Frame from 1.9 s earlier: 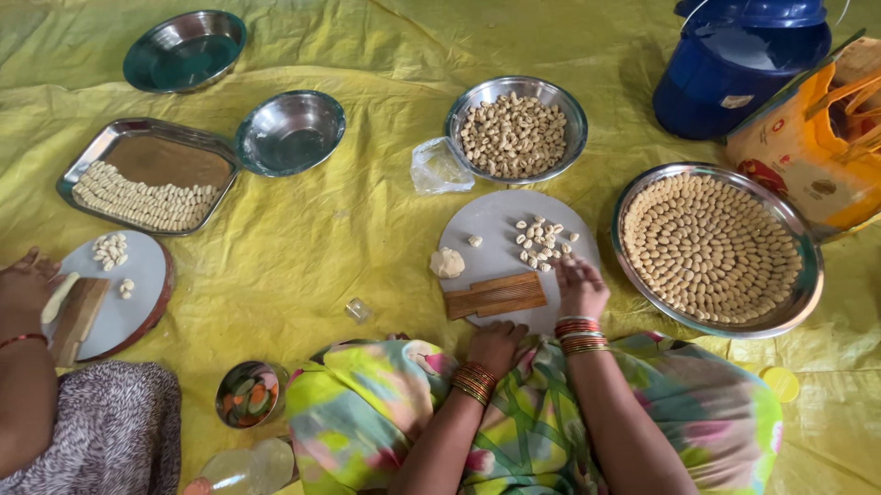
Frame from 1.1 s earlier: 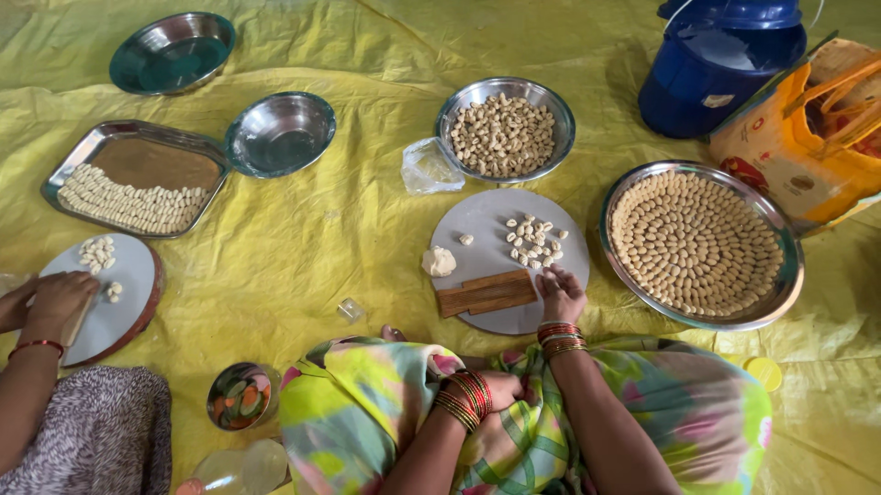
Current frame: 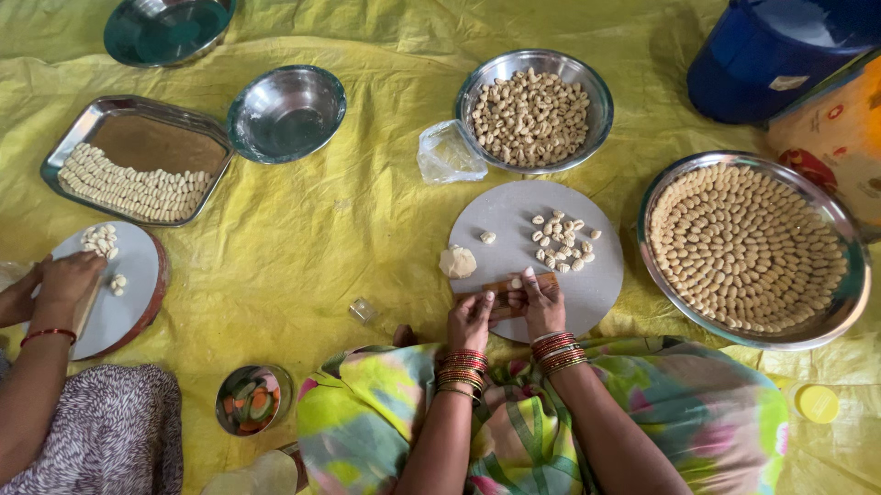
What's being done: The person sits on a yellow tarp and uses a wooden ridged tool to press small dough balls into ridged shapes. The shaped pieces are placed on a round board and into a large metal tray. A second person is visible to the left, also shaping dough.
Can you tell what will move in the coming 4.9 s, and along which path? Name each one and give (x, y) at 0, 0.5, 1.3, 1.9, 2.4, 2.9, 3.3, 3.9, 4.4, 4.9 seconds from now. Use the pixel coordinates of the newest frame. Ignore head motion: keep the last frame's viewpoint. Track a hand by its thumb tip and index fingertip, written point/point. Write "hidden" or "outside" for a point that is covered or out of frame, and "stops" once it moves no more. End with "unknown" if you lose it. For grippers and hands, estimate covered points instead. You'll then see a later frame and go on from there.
small dough piece: (516, 283) (498, 294) (513, 284) (538, 273) (535, 278) (500, 298) (507, 297) (521, 296) (527, 296) (538, 295)
left hand: (490, 295)/(491, 299) (490, 293)/(492, 290) (500, 295)/(498, 272) (456, 301)/(444, 288) (478, 295)/(473, 305) (478, 288)/(471, 304) (478, 288)/(468, 308) (476, 289)/(471, 304) (474, 292)/(466, 310) (461, 296)/(455, 304)
right hand: (525, 275)/(516, 281) (505, 293)/(502, 284) (520, 283)/(514, 278) (539, 273)/(532, 273) (536, 278)/(536, 277) (502, 299)/(503, 294) (509, 300)/(514, 293) (527, 298)/(529, 293) (537, 298)/(538, 294) (547, 288)/(538, 288)

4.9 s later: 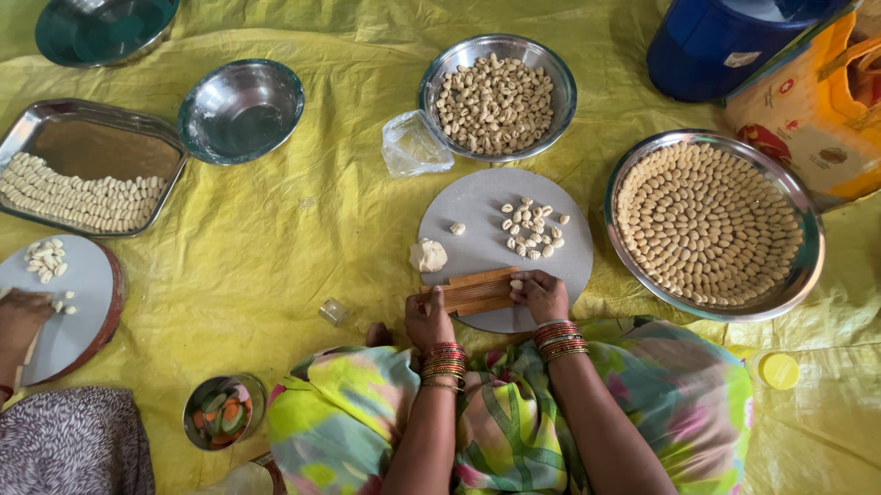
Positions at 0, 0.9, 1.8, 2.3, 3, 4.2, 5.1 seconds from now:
small dough piece: (516, 285) hidden (497, 239) stops
small dough piece: (457, 228) (457, 228) (486, 286) (496, 288) hidden hidden hidden
left hand: (438, 290)/(432, 299) (457, 294)/(446, 278) (482, 282)/(486, 281) (486, 291)/(486, 287) (507, 311)/(507, 308) (480, 291)/(478, 282) (479, 242)/(480, 231)
right hand: (524, 277)/(515, 277) (499, 232)/(499, 227) (488, 296)/(485, 277) (494, 302)/(495, 285) (514, 268)/(517, 254) (501, 287)/(492, 276) (503, 274)/(503, 277)

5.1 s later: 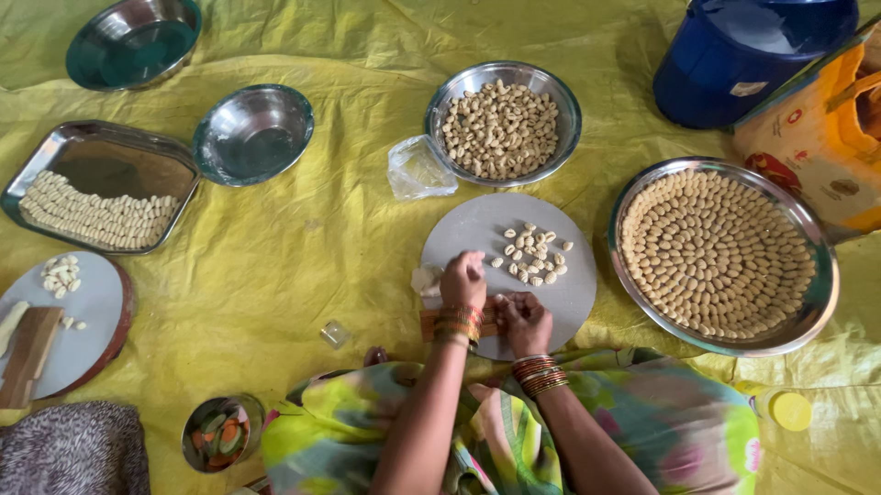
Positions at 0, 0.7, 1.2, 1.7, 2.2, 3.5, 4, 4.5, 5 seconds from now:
small dough piece: (500, 298) (497, 297) (480, 310) (478, 312) (480, 312) (500, 295) (501, 300) (513, 297) (479, 316)
left hand: (480, 266)/(481, 254) (470, 226)/(472, 223) (469, 307)/(466, 321) (475, 309)/(477, 307) (476, 310)/(478, 312) (470, 248)/(473, 248) (442, 323)/(410, 306) (450, 309)/(440, 324) (452, 302)/(438, 322)
right hand: (503, 299)/(503, 301) (502, 297)/(497, 296) (488, 315)/(485, 307) (483, 324)/(483, 306) (489, 316)/(488, 310) (507, 297)/(502, 292) (501, 301)/(503, 296) (523, 287)/(510, 290) (483, 319)/(482, 312)

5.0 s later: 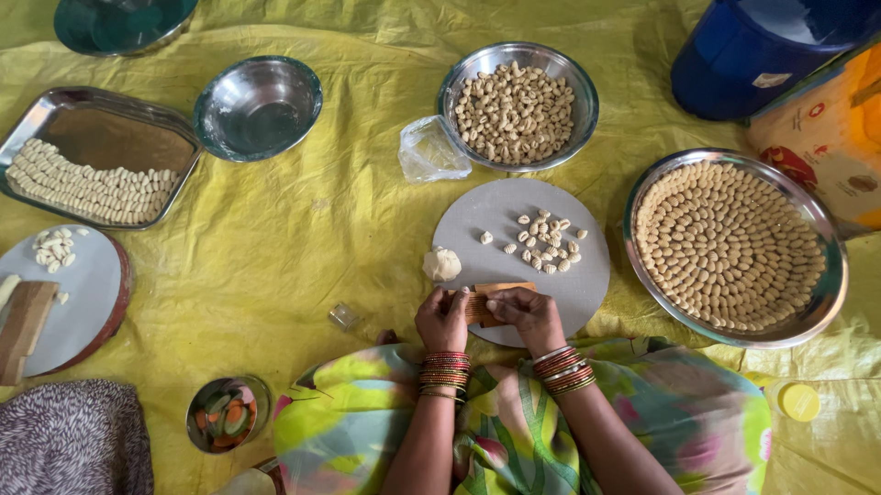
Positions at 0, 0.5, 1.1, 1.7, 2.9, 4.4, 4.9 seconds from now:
small dough piece: (486, 238) (486, 238) (486, 238) (486, 238) (486, 238) hidden (497, 299)
small dough piece: (490, 304) (489, 304) (501, 300) (509, 297) hidden (497, 227) (497, 227)
left hand: (464, 289)/(449, 310) (464, 288)/(451, 305) (462, 289)/(452, 303) (458, 290)/(448, 306) (445, 303)/(422, 296) (453, 289)/(450, 282) (497, 297)/(506, 300)
right hand: (495, 307)/(493, 300) (491, 306)/(494, 299) (506, 302)/(507, 296) (518, 298)/(519, 290) (515, 224)/(520, 229) (515, 247)/(518, 239) (509, 307)/(505, 293)

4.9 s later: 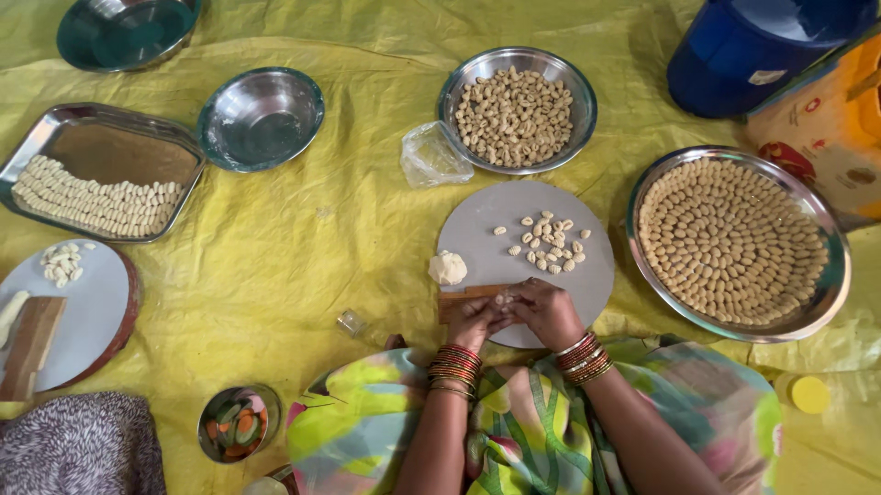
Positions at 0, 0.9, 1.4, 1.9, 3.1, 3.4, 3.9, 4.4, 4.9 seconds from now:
left hand: (499, 298)/(508, 301) (488, 298)/(487, 290) (438, 296)/(438, 294) (449, 304)/(428, 307) (475, 286)/(460, 304) (473, 286)/(458, 305) (473, 286)/(458, 306) (471, 285)/(456, 305) (449, 290)/(443, 303)
right hand: (512, 307)/(508, 293) (558, 265)/(557, 259) (538, 275)/(539, 272) (529, 288)/(526, 286) (509, 300)/(510, 293) (514, 298)/(517, 292) (527, 295)/(525, 291) (536, 293)/(536, 289) (547, 286)/(542, 287)

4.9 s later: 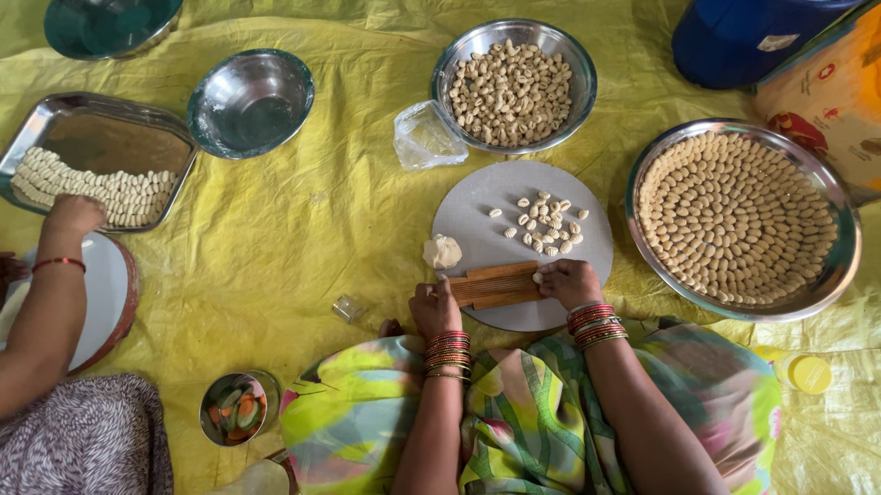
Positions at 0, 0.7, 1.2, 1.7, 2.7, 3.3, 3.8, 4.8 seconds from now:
small dough piece: hidden hidden hidden (519, 271) (501, 284) (509, 282) (514, 281) hidden
left hand: (445, 278)/(439, 292) (460, 269)/(472, 264) (474, 268)/(471, 259) (452, 286)/(438, 284) (460, 271)/(451, 289) (456, 274)/(447, 291) (447, 279)/(442, 292) (440, 279)/(427, 266)
right hand: (546, 273)/(540, 273) (557, 250)/(553, 233) (500, 287)/(496, 278) (522, 275)/(522, 271) (507, 284)/(508, 283) (516, 280)/(519, 279) (526, 281)/(526, 280) (526, 262)/(521, 248)

